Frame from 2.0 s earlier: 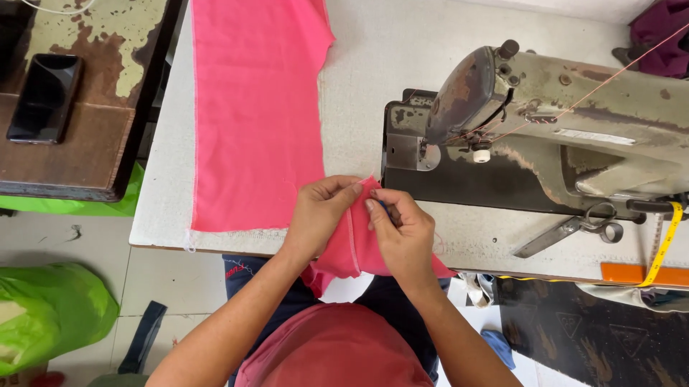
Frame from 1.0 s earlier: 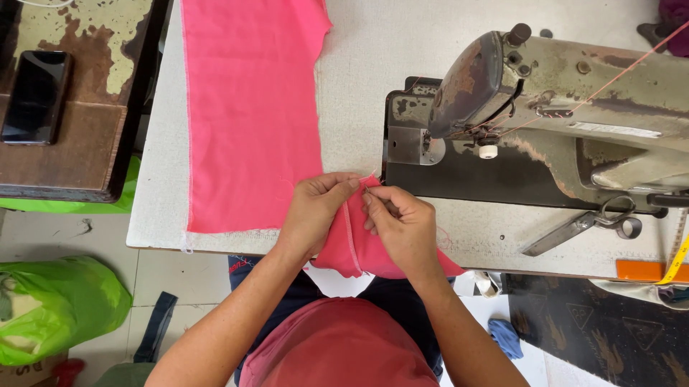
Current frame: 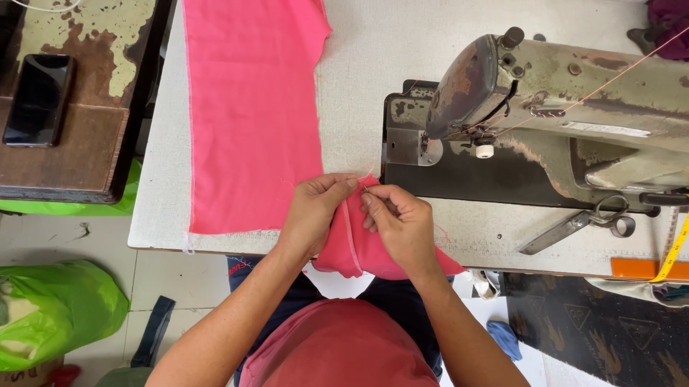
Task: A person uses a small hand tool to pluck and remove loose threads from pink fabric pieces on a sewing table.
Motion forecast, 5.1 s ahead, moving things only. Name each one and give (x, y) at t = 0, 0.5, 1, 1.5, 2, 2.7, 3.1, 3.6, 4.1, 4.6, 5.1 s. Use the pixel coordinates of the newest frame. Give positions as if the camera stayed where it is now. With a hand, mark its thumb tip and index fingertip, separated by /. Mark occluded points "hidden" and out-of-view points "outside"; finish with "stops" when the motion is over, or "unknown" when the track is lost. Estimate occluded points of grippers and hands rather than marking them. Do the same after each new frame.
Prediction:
pink fabric piece with pale seam: (358, 242) (359, 243) (360, 245) (359, 247) (361, 248) (376, 243) (378, 241) (367, 243) stops
blue-handled seam ripper: (385, 205) (385, 205) hidden hidden hidden (454, 221) (427, 223) hidden hidden hidden hidden
left hand: (355, 181)/(361, 179) (354, 180)/(362, 180) (361, 178)/(369, 181) (348, 180)/(356, 182) (357, 183)/(366, 186) (365, 201)/(374, 202) (368, 198)/(371, 201) (371, 179)/(379, 182) (371, 178)/(379, 183) (368, 179)/(373, 183) (366, 180)/(373, 184)
right hand: (366, 196)/(360, 196) (364, 195)/(359, 194) (378, 188)/(369, 190) (357, 190)/(361, 181) (371, 191)/(366, 207) (431, 207)/(424, 189) (439, 206)/(404, 193) (385, 198)/(382, 192) stops

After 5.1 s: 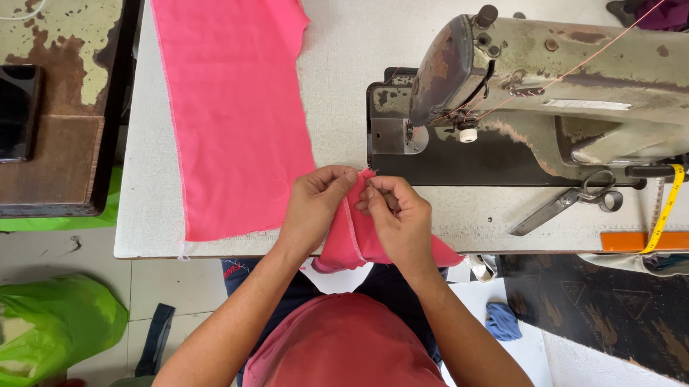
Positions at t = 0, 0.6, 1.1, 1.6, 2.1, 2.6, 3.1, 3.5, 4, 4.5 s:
pink fabric piece with pale seam: (361, 233) (361, 234) (361, 236) (378, 225) (351, 234) (354, 234) (356, 234) (357, 235) (352, 235) (358, 234)
blue-handled seam ripper: hidden hidden hidden (424, 196) hidden hidden hidden hidden (385, 206) (390, 205)
left hand: (353, 172)/(360, 175) (357, 172)/(364, 177) (360, 175)/(367, 179) (346, 177)/(356, 183) (347, 176)/(359, 180) (346, 177)/(357, 179) (348, 175)/(359, 177) (345, 175)/(357, 178) (348, 177)/(359, 180) (353, 188)/(364, 186)
right hand: (368, 191)/(365, 185) (368, 191)/(363, 188) (367, 188)/(364, 187) (440, 165)/(436, 166) (361, 195)/(357, 192) (363, 193)/(359, 191) (364, 192)/(358, 190) (364, 191)/(358, 191) (362, 186)/(364, 181) (365, 194)/(365, 195)

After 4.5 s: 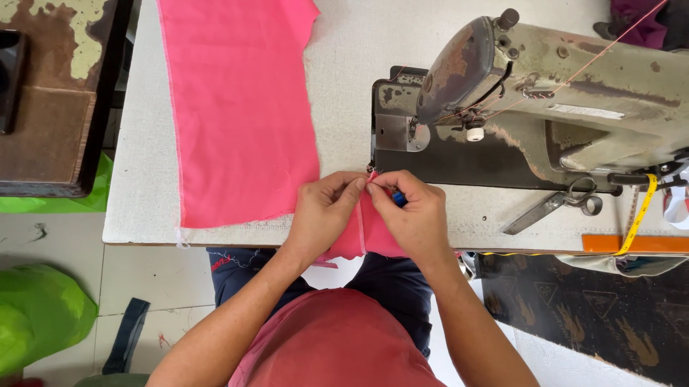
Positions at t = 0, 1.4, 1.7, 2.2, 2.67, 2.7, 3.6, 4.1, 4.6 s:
pink fabric piece with pale seam: (364, 226) (382, 250) (288, 126) (286, 114) (305, 98) (306, 99) (311, 95) (313, 95) (292, 112)
blue-handled seam ripper: (397, 198) hidden hidden (299, 124) (300, 128) (300, 127) (303, 122) (301, 122) (318, 113)
left hand: (362, 180)/(372, 179) (406, 197)/(409, 205) outside (254, 102)/(257, 100) (260, 106)/(270, 113) (261, 107)/(271, 114) (261, 107)/(268, 113) (260, 106)/(267, 111) (263, 110)/(274, 116)
right hand: (373, 186)/(373, 187) (400, 216)/(392, 212) (323, 89)/(319, 81) (284, 82)/(272, 102) (279, 121)/(273, 115) (280, 121)/(273, 114) (284, 115)/(278, 109) (282, 116)/(276, 111) (293, 105)/(291, 91)

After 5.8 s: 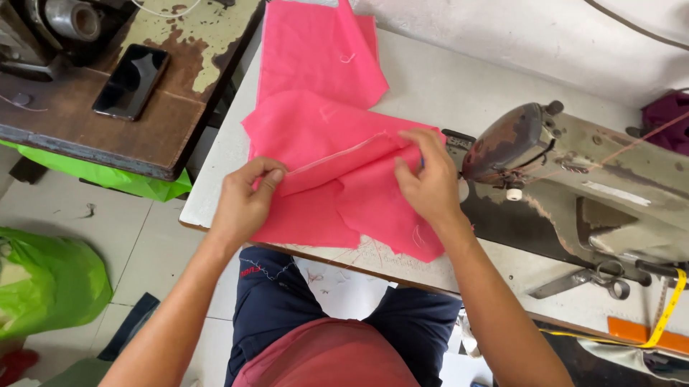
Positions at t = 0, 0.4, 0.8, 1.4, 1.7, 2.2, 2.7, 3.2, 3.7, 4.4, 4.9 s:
blue-handled seam ripper: hidden (401, 163) (393, 168) (380, 177) stops
left hand: (280, 171)/(288, 171) (255, 168)/(247, 149) (359, 169)/(358, 164) (350, 165)/(357, 162) (352, 165)/(358, 161) (353, 164)/(359, 161) (352, 170)/(360, 170) (352, 173)/(361, 172) (354, 160)/(361, 154) stops
right hand: (400, 160)/(399, 135) (376, 171)/(375, 153) (409, 159)/(394, 142) (361, 166)/(362, 162) (359, 167)/(360, 162) (360, 167)/(360, 162) (366, 160)/(365, 160) (384, 151)/(381, 139) (363, 168)/(361, 159) (361, 167)/(361, 161) (357, 164)/(360, 159)

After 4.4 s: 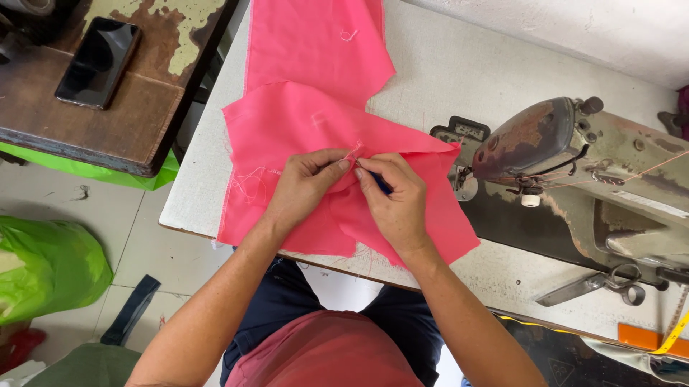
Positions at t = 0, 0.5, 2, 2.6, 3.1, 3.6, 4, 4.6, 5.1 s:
pink fabric piece with pale seam: (353, 164) (351, 164) (348, 162) (348, 174) (348, 184) (351, 185) (351, 184) (353, 182) (351, 170)
blue-handled seam ripper: (378, 180) (377, 178) (376, 177) (390, 171) (384, 212) (379, 215) (386, 195) stops
left hand: (350, 161)/(359, 152) (350, 162)/(359, 153) (350, 174)/(362, 169) (343, 173)/(352, 166) (341, 216)/(346, 205) (360, 217)/(361, 216) (348, 223)/(352, 218) (340, 194)/(342, 201) (373, 196)/(365, 198)
right hand: (356, 168)/(357, 161) (352, 165)/(356, 159) (360, 170)/(362, 175) (362, 176)/(366, 170) (360, 206)/(373, 212) (360, 206)/(369, 213) (358, 200)/(365, 196) stops

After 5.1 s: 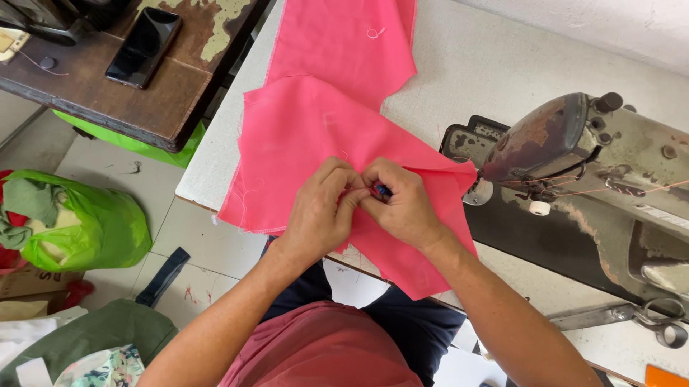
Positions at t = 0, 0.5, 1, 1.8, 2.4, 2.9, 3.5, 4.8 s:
pink fabric piece with pale seam: (351, 161) (351, 166) (351, 185) (356, 189) (363, 187) (351, 187) (342, 189) (346, 184)
blue-handled seam ripper: (382, 191) (384, 187) (392, 177) (387, 182) (405, 164) (371, 193) (364, 193) (376, 176)
left hand: (368, 189)/(360, 190) (347, 181)/(349, 190) (345, 163)/(345, 152) (343, 175)/(345, 167) (355, 169)/(359, 172) (344, 169)/(353, 165) (338, 168)/(350, 165) (345, 173)/(355, 171)
right hand: (358, 191)/(365, 192) (358, 194)/(361, 187) (364, 180)/(364, 176) (369, 182)/(365, 182) (377, 159)/(376, 159) (349, 182)/(346, 168) (348, 184)/(343, 176) (358, 154)/(356, 160)

